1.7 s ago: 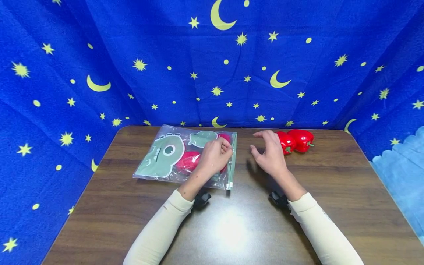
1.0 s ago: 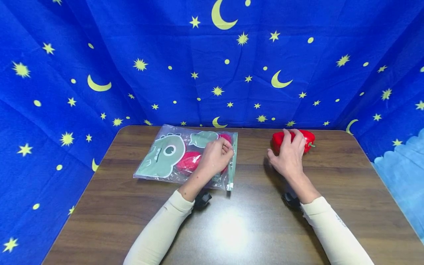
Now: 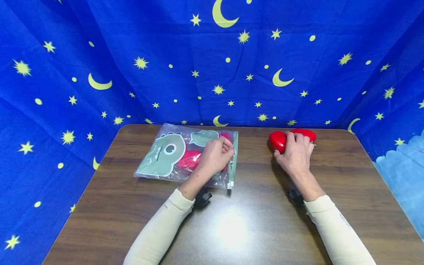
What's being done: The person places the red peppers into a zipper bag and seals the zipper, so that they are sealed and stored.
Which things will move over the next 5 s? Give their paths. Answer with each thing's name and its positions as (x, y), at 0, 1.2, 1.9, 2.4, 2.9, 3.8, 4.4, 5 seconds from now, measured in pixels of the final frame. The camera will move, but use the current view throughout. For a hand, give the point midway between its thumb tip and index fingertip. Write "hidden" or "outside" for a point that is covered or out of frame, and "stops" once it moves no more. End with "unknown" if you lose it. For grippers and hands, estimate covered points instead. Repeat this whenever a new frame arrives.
red bell pepper: (280, 142) (252, 151) (246, 153) (242, 154) (238, 151) (230, 145) (226, 143) (225, 140)
right hand: (281, 143) (255, 150) (248, 153) (243, 153) (239, 150) (238, 147) (235, 147) (249, 148)

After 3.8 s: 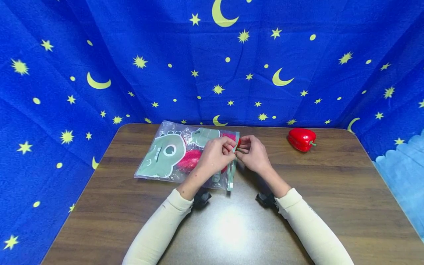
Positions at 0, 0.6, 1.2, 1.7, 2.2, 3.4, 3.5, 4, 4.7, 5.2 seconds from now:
red bell pepper: (301, 139) (301, 139) (301, 139) (301, 139) (299, 139) (299, 139) (298, 140) (288, 141) (253, 147) (245, 148)
right hand: (237, 146) (235, 147) (248, 148) (267, 147) (294, 138) (303, 139) (302, 139) (293, 140) (258, 146) (248, 146)

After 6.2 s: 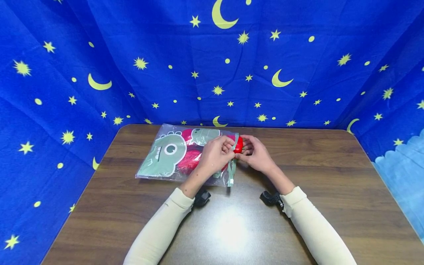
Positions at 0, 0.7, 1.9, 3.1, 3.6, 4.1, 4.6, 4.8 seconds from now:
left hand: (231, 148) (231, 149) (231, 149) (231, 149) (231, 149) (235, 149) (237, 149) (240, 153)
right hand: (237, 146) (234, 149) (237, 153) (231, 181) (229, 183) (230, 181) (233, 173) (234, 172)

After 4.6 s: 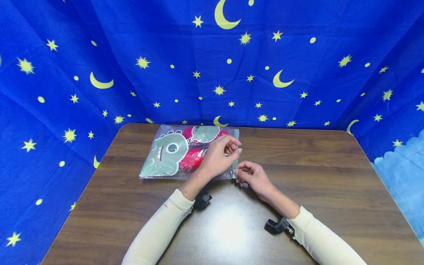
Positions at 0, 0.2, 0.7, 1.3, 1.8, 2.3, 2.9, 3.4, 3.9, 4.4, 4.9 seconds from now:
clear zipper bag with green dinosaur print: (191, 152) (190, 152) (191, 152) (191, 152) (191, 151) (192, 151) (193, 151) (195, 152) (198, 152) (205, 151) (209, 151)
left hand: (238, 148) (241, 153) (253, 175) (246, 186) (236, 172) (231, 170) (233, 172) (236, 173) (238, 175) (242, 178) (246, 179)
right hand: (234, 172) (235, 171) (238, 170) (237, 166) (236, 168) (236, 172) (236, 174) (239, 167) (240, 159) (246, 149) (249, 141)

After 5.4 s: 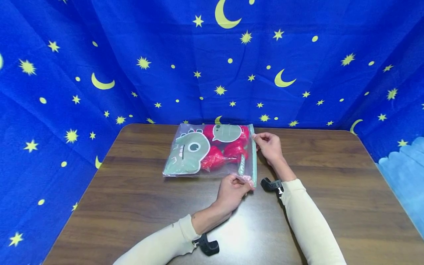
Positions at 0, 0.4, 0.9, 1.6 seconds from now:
left hand: (250, 182) (253, 184) (254, 184) (259, 187)
right hand: (253, 136) (256, 131) (258, 128) (259, 128)

